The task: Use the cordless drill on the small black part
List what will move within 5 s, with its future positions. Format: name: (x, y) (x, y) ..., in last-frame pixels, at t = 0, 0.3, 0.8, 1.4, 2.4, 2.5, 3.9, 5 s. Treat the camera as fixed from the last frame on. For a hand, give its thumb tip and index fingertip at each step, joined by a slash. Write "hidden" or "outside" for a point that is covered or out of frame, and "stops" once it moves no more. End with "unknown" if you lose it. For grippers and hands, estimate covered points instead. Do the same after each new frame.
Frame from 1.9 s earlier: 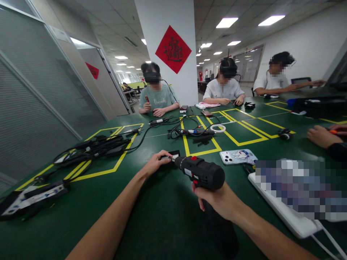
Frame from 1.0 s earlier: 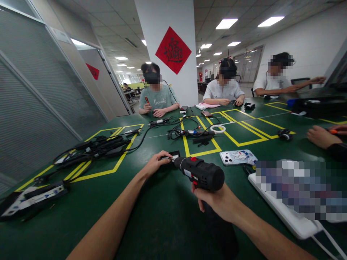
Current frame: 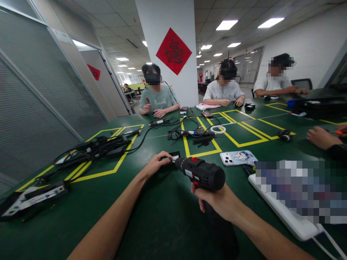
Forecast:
black and red cordless drill: (205, 174) (208, 171) (209, 171) (208, 172) (203, 179) stops
right hand: (196, 193)/(193, 192) (199, 191)/(194, 191) (203, 192)/(197, 193) (202, 193)/(197, 194) (196, 200)/(194, 200) (196, 200)/(194, 202) (196, 201)/(193, 199) (197, 200)/(192, 195)

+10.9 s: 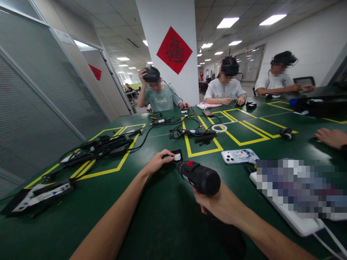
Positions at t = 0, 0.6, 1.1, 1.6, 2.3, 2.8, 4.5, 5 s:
black and red cordless drill: (203, 178) (204, 177) (204, 177) (204, 177) (205, 176) (205, 176) hidden (187, 193)

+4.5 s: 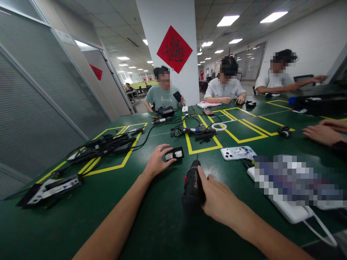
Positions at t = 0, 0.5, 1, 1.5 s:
left hand: (175, 159)/(174, 148) (175, 161)/(177, 152) (187, 158)/(188, 149) (180, 163)/(179, 142)

